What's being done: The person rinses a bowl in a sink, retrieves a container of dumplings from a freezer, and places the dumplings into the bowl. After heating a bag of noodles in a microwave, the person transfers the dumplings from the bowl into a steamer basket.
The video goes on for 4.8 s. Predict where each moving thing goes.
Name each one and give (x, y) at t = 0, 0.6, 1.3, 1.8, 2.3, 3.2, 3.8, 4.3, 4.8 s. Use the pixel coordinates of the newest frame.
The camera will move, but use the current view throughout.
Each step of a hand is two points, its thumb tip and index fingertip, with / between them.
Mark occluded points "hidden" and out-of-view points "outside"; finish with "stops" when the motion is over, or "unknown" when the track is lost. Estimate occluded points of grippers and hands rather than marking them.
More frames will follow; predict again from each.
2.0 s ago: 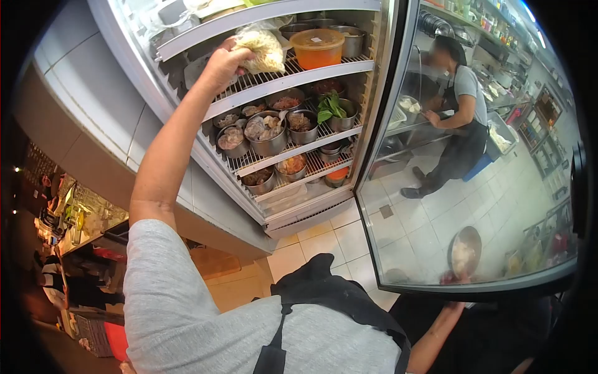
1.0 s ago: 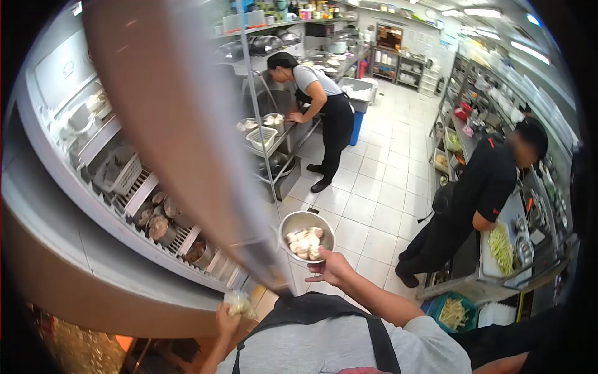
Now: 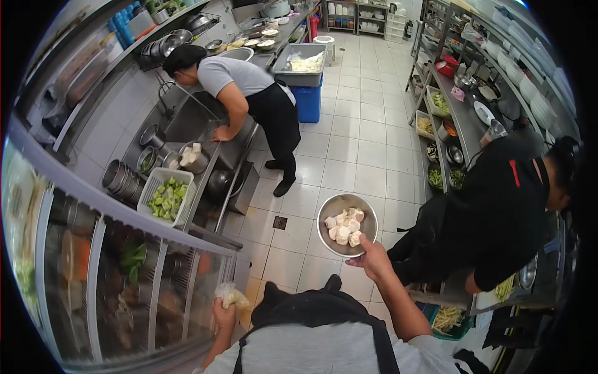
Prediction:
clear bag of noodles: (232, 297) (303, 137) (332, 51) (313, 40) (320, 22) (307, 13) (298, 10) stops
steel bowl of dumplings: (348, 225) (399, 116) (410, 92) (362, 32) (377, 32) (347, 16) (329, 11) (322, 10) (315, 8)
left hand: (231, 305)/(224, 302) (302, 136)/(298, 131) (331, 49)/(327, 45) (315, 39)/(312, 37) (321, 21)/(318, 19) (309, 12)/(307, 12) (299, 8)/(296, 8) (295, 11)/(293, 11) outside
right hand: (362, 234)/(353, 240) (405, 122)/(398, 128) (414, 95)/(410, 100) (367, 33)/(365, 37) (380, 32)/(379, 36) (351, 14)/(350, 18) (333, 10)/(332, 13) (325, 9)/(325, 12) (319, 7)/(318, 9)

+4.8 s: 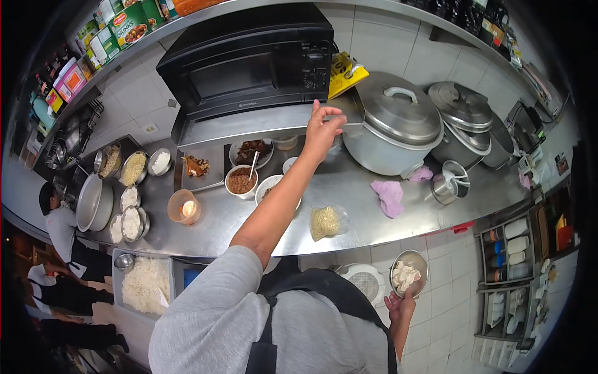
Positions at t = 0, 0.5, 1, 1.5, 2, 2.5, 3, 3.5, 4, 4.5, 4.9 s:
clear bag of noodles: (327, 223) (327, 223) (327, 223) (327, 223) (332, 222) (310, 190) (279, 174) (251, 138) (247, 64) (224, 67) (224, 67)
steel bowl of dumplings: (408, 274) (406, 265) (403, 265) (403, 272) (406, 283) (406, 268) (400, 264) (398, 270) (400, 273) (401, 263) (405, 249)
black microwave door: (234, 77) (234, 77) (203, 126) (157, 145) (157, 145) (157, 145) (157, 145) (157, 145) (157, 145) (157, 145) (184, 139)
left hand: (344, 120)/(341, 114) (339, 109)/(333, 100) (230, 200)/(225, 191) (289, 240)/(283, 228) (331, 226)/(331, 210) (296, 190)/(318, 177) (255, 170)/(292, 151) (227, 134)/(259, 113) (239, 68)/(232, 54) (71, 230)/(68, 205) (139, 174)/(152, 138)
right hand: (411, 289)/(400, 289) (409, 280)/(399, 281) (408, 278)/(397, 279) (406, 287)/(396, 287) (408, 297)/(396, 296) (409, 283)/(398, 283) (403, 278)/(393, 278) (401, 284)/(390, 284) (403, 289)/(392, 288) (406, 278)/(396, 279) (411, 264)/(398, 266)

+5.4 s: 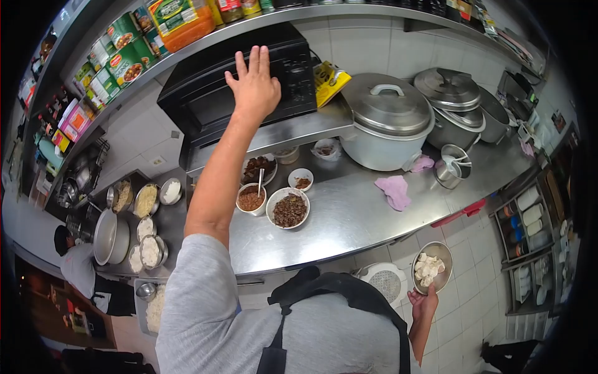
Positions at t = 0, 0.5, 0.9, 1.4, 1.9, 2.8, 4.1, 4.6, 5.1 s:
steel bowl of dumplings: (432, 267) (446, 304) (426, 315) (414, 354) outside hidden hidden hidden hidden
left hand: (273, 79)/(264, 48) (298, 93)/(307, 92) (299, 96)/(303, 95) (316, 104)/(325, 111) (395, 327)/(396, 322) unknown
right hand: (435, 283)/(424, 283) (443, 318)/(435, 314) (424, 331)/(415, 327) (407, 371)/(400, 362) outside unknown

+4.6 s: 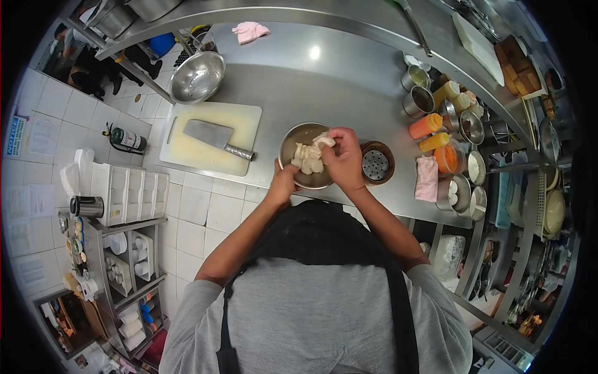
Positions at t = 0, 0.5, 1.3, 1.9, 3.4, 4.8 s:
pale dumpling: (324, 142) (381, 141) (375, 156) stops
pale dumpling: hidden hidden hidden hidden (303, 171) (396, 169)
left hand: (294, 168)/(291, 158) (288, 169)/(292, 170) (245, 227)/(248, 227) (240, 234)/(244, 235) (251, 268)/(256, 269) (246, 248)/(245, 248)
right hand: (325, 143)/(330, 135) (393, 141)/(385, 140) (375, 165)/(382, 151) (377, 165)/(379, 149) (307, 169)/(305, 162) (391, 171)/(393, 160)

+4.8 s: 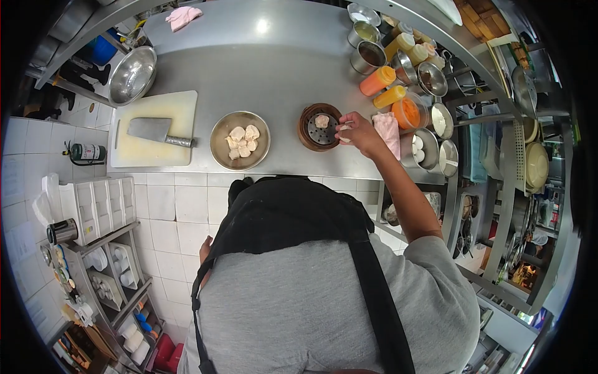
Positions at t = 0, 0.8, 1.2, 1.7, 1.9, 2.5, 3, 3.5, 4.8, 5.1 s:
pale dumpling: (344, 130) (332, 128) stops
pale dumpling: hidden hidden hidden hidden hidden hidden (237, 120) (286, 126) (315, 132) (313, 130)
left hand: (210, 236)/(211, 236) (207, 243)/(213, 243) (208, 242)/(215, 242) (208, 242)/(215, 242) (207, 242)/(214, 242) (206, 248)/(209, 247) (192, 213)/(190, 209) (287, 137)/(287, 113) (323, 139)/(316, 124) (264, 160)/(253, 149)
right hand: (339, 132)/(340, 121) (332, 136)/(333, 122) (331, 134)/(331, 120) (330, 129)/(338, 124) (331, 127)/(338, 123) (241, 139)/(230, 128) (232, 120)/(225, 119) (290, 123)/(283, 126) (330, 125)/(327, 113) (326, 120)/(325, 110)

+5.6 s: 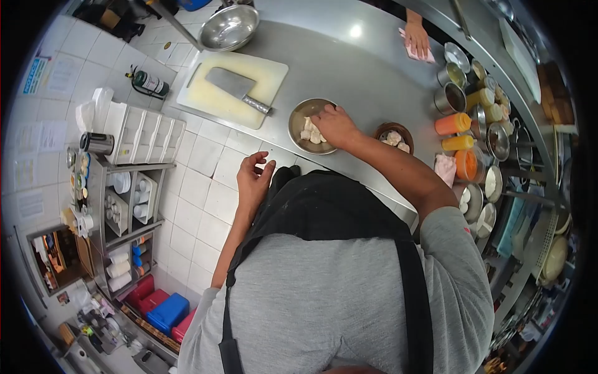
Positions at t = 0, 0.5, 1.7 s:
pale dumpling: hidden (328, 127) (405, 157)
left hand: (272, 163)/(265, 154) (312, 144)/(309, 118) (400, 161)/(408, 151)
right hand: (325, 127)/(319, 122) (324, 127)/(317, 121) (424, 170)/(423, 165)

